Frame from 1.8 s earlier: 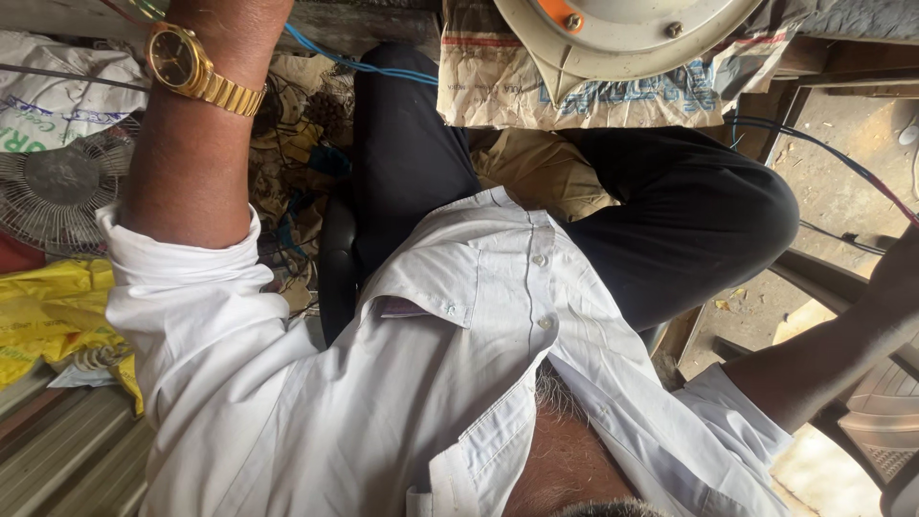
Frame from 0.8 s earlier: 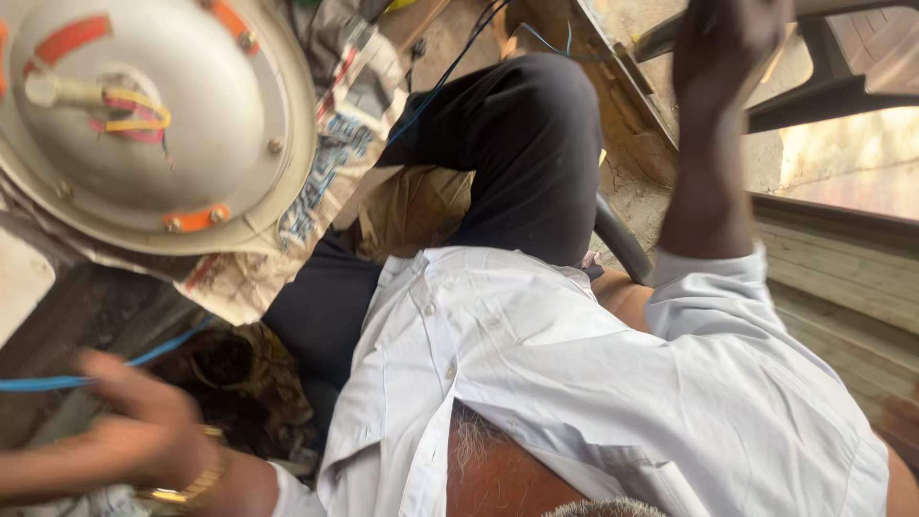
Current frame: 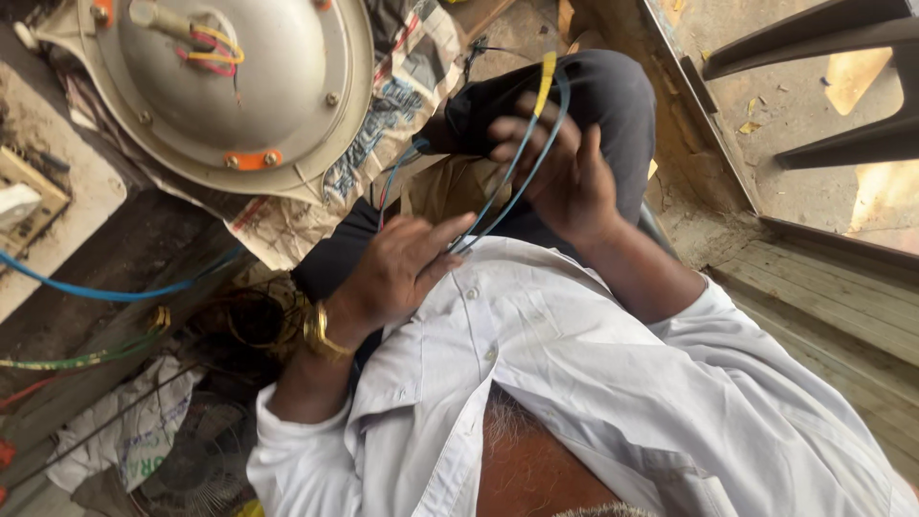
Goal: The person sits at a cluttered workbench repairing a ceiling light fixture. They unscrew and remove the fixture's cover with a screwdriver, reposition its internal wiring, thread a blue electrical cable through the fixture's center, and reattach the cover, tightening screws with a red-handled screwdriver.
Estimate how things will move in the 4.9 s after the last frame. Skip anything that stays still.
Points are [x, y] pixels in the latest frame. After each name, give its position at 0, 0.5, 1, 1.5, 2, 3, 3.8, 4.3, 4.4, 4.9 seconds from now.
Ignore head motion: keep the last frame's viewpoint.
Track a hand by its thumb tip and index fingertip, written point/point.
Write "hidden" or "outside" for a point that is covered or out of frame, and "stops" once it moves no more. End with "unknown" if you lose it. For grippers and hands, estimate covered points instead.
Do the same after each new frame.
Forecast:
blue twin-lead electrical cable: [510, 180] [548, 158] [474, 168] [464, 144] [489, 55] outside outside outside outside outside
left hand: [457, 263]/[462, 217] [430, 244]/[430, 212] [481, 198]/[484, 187] [465, 193]/[456, 183] unknown
right hand: [590, 128]/[529, 104] [574, 119]/[545, 116] [476, 210]/[477, 205] [473, 136]/[474, 86] outside outside outside outside outside outside

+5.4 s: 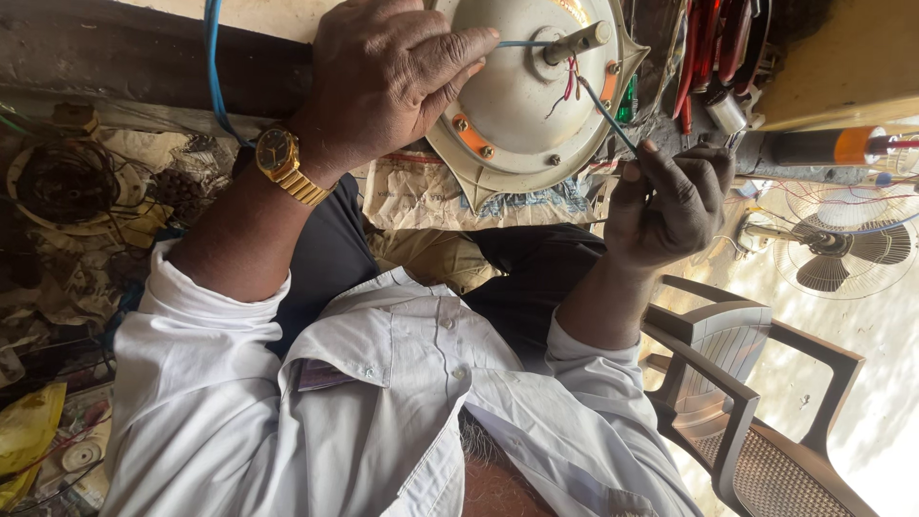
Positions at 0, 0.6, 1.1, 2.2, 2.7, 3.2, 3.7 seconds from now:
blue twin-lead electrical cable: [617, 129] [608, 126] [593, 156] [574, 168] [557, 174] [555, 177] [578, 166]
left hand: [470, 74]/[479, 43] [466, 75]/[482, 43] [466, 75]/[477, 43] [454, 75]/[469, 47] [441, 69]/[455, 49] [440, 71]/[451, 46] [427, 66]/[446, 42]
right hand: [629, 157]/[642, 146] [618, 151]/[631, 136] [610, 182]/[622, 167] [588, 188]/[599, 176] [568, 197]/[578, 180] [566, 196]/[575, 180] [600, 171]/[603, 153]

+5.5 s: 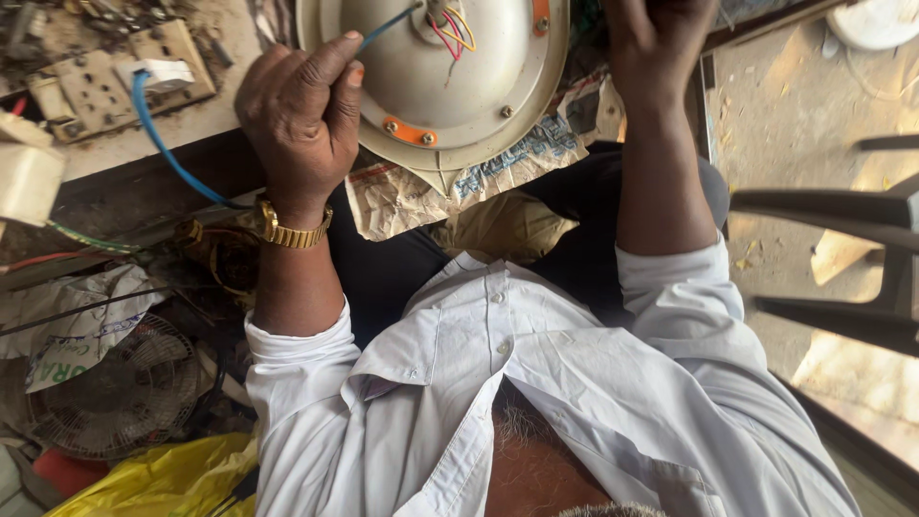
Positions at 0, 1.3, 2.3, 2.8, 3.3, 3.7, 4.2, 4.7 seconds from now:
blue twin-lead electrical cable: [381, 29] [689, 241] [601, 248] stops
left hand: [357, 61]/[353, 37] [604, 283]/[613, 245] [416, 38]/outside [437, 40]/outside [439, 38]/outside [440, 36]/outside [449, 56]/outside [449, 57]/outside

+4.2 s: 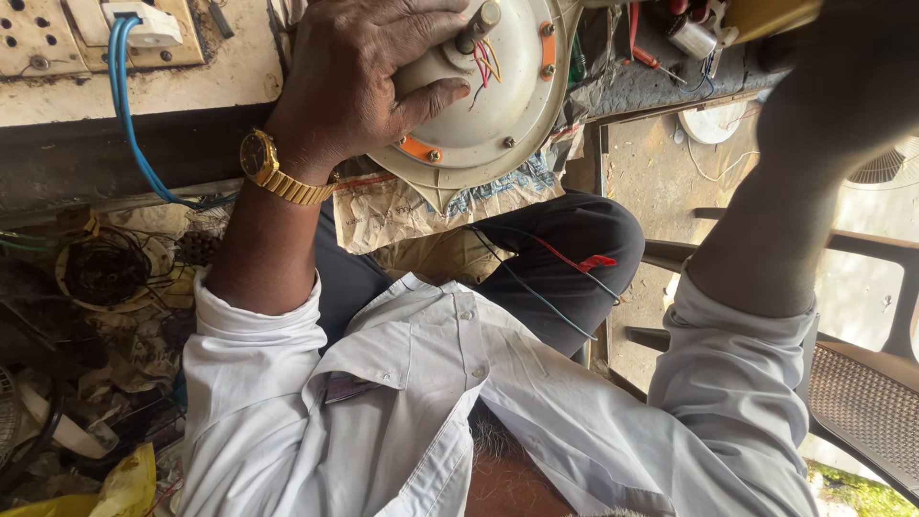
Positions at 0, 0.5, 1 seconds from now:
red-handled screwdriver: [632, 3] [660, 5] [662, 12]
right hand: [852, 2]/outside outside [752, 9]/outside

